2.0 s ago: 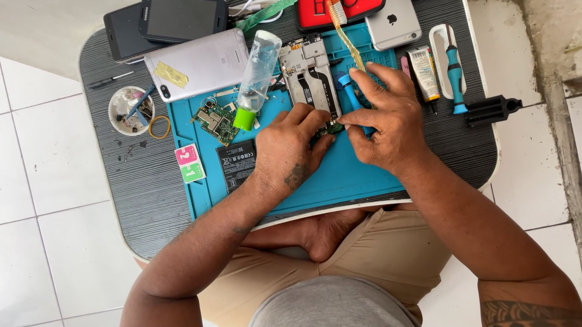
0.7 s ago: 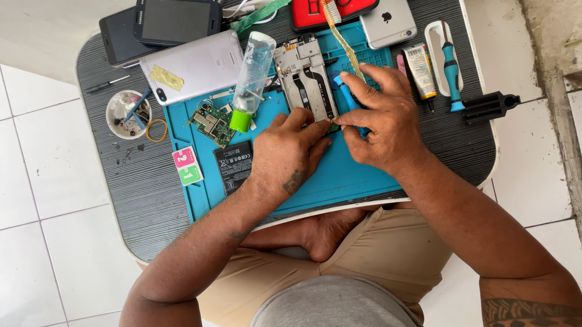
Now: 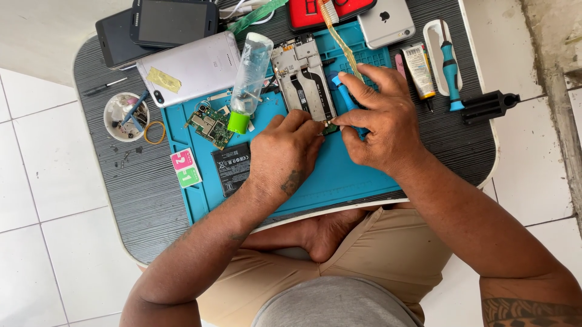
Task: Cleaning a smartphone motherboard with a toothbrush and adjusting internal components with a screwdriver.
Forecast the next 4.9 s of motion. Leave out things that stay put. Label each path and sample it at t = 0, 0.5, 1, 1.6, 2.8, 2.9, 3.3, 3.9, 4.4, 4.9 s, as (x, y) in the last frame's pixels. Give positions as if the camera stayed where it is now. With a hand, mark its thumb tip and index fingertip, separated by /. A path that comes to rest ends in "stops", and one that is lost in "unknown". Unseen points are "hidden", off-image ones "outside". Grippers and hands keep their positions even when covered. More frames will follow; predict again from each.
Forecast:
light blue precision screwdriver: (350, 104) (350, 104) (350, 104) (350, 104) (355, 101) (352, 103) (348, 103) (350, 108) (375, 98) (357, 64)
left hand: (320, 134)/(320, 129) (321, 138)/(316, 127) (316, 139)/(314, 129) (313, 141)/(313, 132) (314, 138)/(310, 130) (315, 137)/(311, 130) (316, 137)/(311, 130) (311, 137)/(307, 129) (313, 142)/(310, 126) (296, 118)/(308, 119)
right hand: (349, 121)/(337, 123) (368, 109)/(353, 101) (357, 112)/(345, 107) (359, 109)/(347, 104) (369, 93)/(348, 89) (372, 91)/(350, 90) (350, 108)/(344, 96) (352, 115)/(342, 87) (379, 96)/(382, 53) (361, 59)/(354, 24)

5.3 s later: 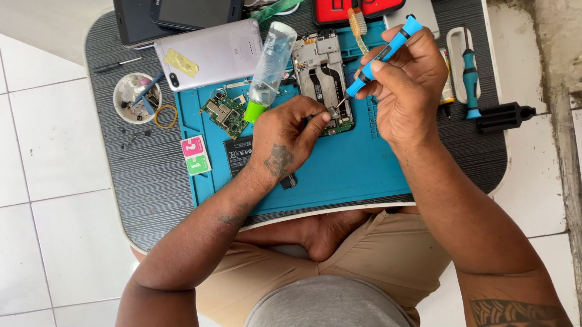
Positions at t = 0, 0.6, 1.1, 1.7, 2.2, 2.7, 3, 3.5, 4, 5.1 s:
light blue precision screwdriver: (378, 62) (390, 70) (397, 73) (430, 69) (419, 72) (420, 75) (418, 76) (419, 76) (422, 75) (423, 73)
left hand: (326, 114)/(323, 119) (330, 115)/(329, 115) (326, 108)/(331, 108) (324, 138)/(323, 120) (329, 132)/(323, 120) (326, 130)/(325, 121) (325, 129)/(324, 121) (324, 129)/(324, 120) (331, 134)/(328, 125) (322, 133)/(320, 134)
right hand: (377, 66)/(385, 39) (380, 75)/(394, 55) (386, 79)/(403, 57) (421, 75)/(449, 41) (408, 79)/(433, 43) (407, 82)/(432, 47) (405, 83)/(432, 40) (406, 82)/(430, 40) (413, 84)/(435, 36) (412, 83)/(435, 36)

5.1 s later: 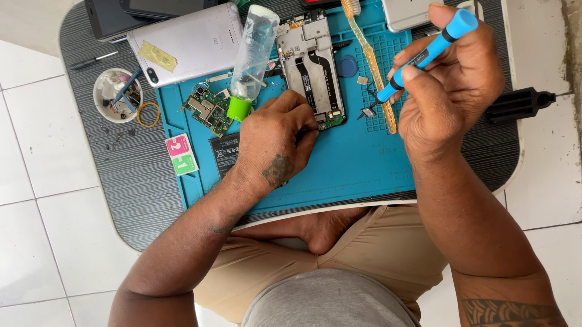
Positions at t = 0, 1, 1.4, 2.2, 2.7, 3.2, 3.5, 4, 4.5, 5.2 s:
light blue precision screwdriver: (421, 61) (486, 50) (427, 58) (430, 55) (428, 55) (434, 53) (447, 48) (445, 38) (412, 33) (434, 23)
left hand: (312, 128)/(310, 130) (322, 135)/(311, 127) (321, 134)/(309, 127) (321, 135)/(310, 129) (320, 134)/(309, 129) (321, 134)/(310, 128) (323, 134)/(316, 116) (322, 131)/(321, 98) (347, 113)/(347, 88) (344, 109)/(332, 91)
right hand: (409, 72)/(435, 16) (491, 37)/(498, 2) (420, 56)/(423, 30) (424, 54)/(427, 26) (422, 52)/(427, 26) (429, 51)/(432, 25) (453, 42)/(454, 7) (457, 27)/outside (425, 17)/outside (443, 12)/outside

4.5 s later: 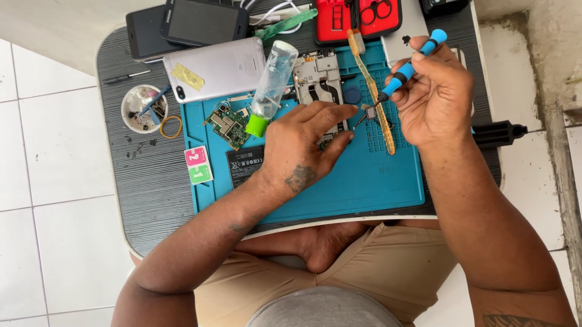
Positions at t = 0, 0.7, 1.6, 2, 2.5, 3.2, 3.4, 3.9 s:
light blue precision screwdriver: (407, 70) (425, 63) (420, 67) (443, 70) (433, 81) stops
left hand: (353, 132)/(354, 110) (351, 128)/(341, 113) (346, 124)/(347, 127) (333, 108)/(332, 114) (334, 101)/(335, 114) stops
right hand: (418, 58)/(412, 42) (432, 55)/(440, 28) (423, 63)/(431, 33) (448, 66)/(468, 42) (438, 81)/(462, 56) (431, 77)/(454, 54) stops

